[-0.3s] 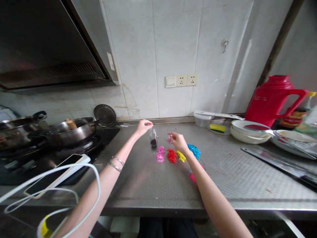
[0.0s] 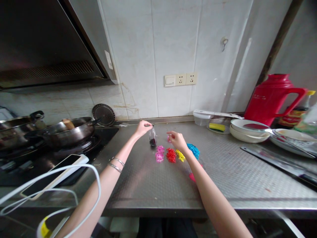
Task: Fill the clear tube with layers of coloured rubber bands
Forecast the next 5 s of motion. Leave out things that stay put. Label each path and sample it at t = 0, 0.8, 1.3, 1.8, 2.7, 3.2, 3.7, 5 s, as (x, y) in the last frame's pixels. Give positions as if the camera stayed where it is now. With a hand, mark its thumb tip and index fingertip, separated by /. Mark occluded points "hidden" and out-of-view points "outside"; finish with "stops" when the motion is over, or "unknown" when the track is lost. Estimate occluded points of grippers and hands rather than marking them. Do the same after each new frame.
pinch of pink rubber bands: hidden hidden hidden hidden (161, 146) (161, 146) (161, 146) (152, 126)
left hand: (152, 126)/(152, 126) (152, 131)/(150, 126) (156, 142)/(152, 135) (156, 141)/(153, 136) (155, 142)/(154, 138) stops
right hand: (171, 137)/(166, 134) (169, 139)/(165, 137) (165, 146)/(162, 143) (160, 147)/(160, 146) (162, 147)/(160, 147) (162, 147)/(161, 148) (163, 145)/(161, 146) (154, 126)/(152, 127)

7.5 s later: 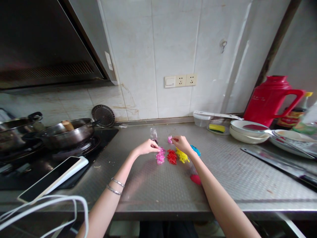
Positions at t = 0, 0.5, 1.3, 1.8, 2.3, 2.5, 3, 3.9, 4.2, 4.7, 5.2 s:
pinch of pink rubber bands: (160, 150) (150, 125) (153, 128) hidden hidden hidden hidden hidden hidden hidden hidden
pinch of pink rubber bands: hidden hidden hidden hidden hidden hidden (161, 157) (161, 152) (160, 145) (154, 126) (152, 128)
left hand: (161, 151)/(161, 152) (149, 127)/(149, 127) (153, 129)/(153, 129) (152, 127)/(153, 127) (147, 138)/(147, 136) (147, 139)/(147, 137) (148, 142)/(148, 141) (148, 145)/(149, 143) stops
right hand: (172, 140)/(173, 144) (172, 140)/(173, 144) (172, 139)/(173, 144) (172, 140)/(172, 143) (160, 156)/(158, 151) (160, 162)/(159, 157) (163, 157)/(160, 157) (163, 152)/(162, 155) (162, 146)/(161, 147) (154, 126)/(154, 127) (151, 128)/(153, 128)

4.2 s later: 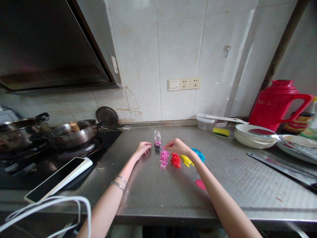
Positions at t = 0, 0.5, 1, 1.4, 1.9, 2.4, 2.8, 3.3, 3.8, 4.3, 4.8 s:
pinch of pink rubber bands: (164, 148) (158, 128) (157, 130) hidden hidden hidden hidden hidden hidden hidden hidden
left hand: (151, 147)/(152, 145) (150, 147)/(152, 145) (150, 147)/(152, 145) (150, 148)/(152, 145) (152, 149)/(153, 148) (157, 153)/(158, 152) (160, 155)/(159, 155) (157, 154)/(159, 156) (161, 161)/(161, 159) (165, 168)/(164, 163) (164, 163)/(163, 164)
right hand: (166, 149)/(165, 150) (158, 128)/(158, 130) (156, 130)/(157, 130) (157, 129)/(157, 129) (167, 137)/(166, 139) (176, 146)/(176, 148) (177, 148)/(177, 150) stops

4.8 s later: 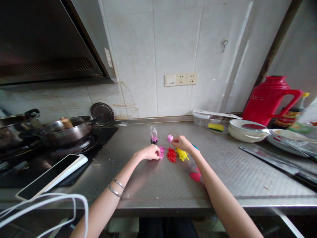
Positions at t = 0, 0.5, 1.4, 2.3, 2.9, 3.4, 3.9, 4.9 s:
pinch of pink rubber bands: (160, 156) (159, 149) (152, 125) (154, 128) (153, 128) hidden hidden hidden
left hand: (160, 158)/(159, 159) (160, 151)/(159, 151) (153, 127)/(152, 126) (154, 131)/(154, 129) (154, 127)/(153, 129) (151, 124)/(149, 128) (146, 135)/(145, 139) (147, 138)/(146, 141)
right hand: (174, 144)/(173, 145) (174, 143)/(175, 146) (174, 142)/(175, 145) (173, 143)/(173, 145) (173, 143)/(173, 145) (173, 143)/(172, 145) (162, 152)/(161, 147) (162, 150)/(160, 150)

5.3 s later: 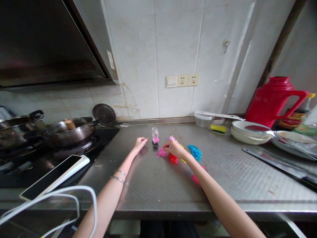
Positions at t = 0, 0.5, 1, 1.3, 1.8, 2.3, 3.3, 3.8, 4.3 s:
pinch of pink rubber bands: (163, 148) (163, 136) (154, 125) (153, 126) hidden hidden hidden hidden hidden
pinch of pink rubber bands: hidden hidden hidden hidden hidden hidden (162, 151) (160, 140) (154, 125)
left hand: (148, 139)/(147, 143) (148, 139)/(147, 143) (148, 140)/(147, 143) (148, 140)/(147, 143) (146, 134)/(146, 139) (163, 154)/(163, 152) (162, 151)/(163, 152) (161, 140)/(161, 141) (156, 125)/(156, 125)
right hand: (164, 149)/(162, 150) (164, 136)/(163, 137) (154, 125)/(154, 126) (154, 126)/(153, 127) (171, 131)/(170, 133) (175, 135)/(174, 138) stops

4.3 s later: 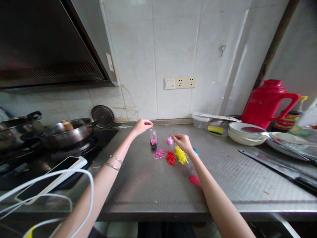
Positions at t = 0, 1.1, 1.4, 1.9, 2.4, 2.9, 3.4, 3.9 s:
pinch of pink rubber bands: hidden hidden hidden (160, 152) (160, 149) (161, 148) (157, 127) (150, 125)
left hand: (154, 126)/(154, 126) (147, 134)/(147, 136) (148, 137)/(147, 141) (149, 139)/(149, 143) stops
right hand: (173, 137)/(172, 139) (166, 146)/(164, 145) (162, 156)/(161, 153) (161, 153)/(161, 154) (160, 149)/(160, 150) (161, 149)/(160, 149) (158, 128)/(158, 130) (151, 126)/(151, 127)

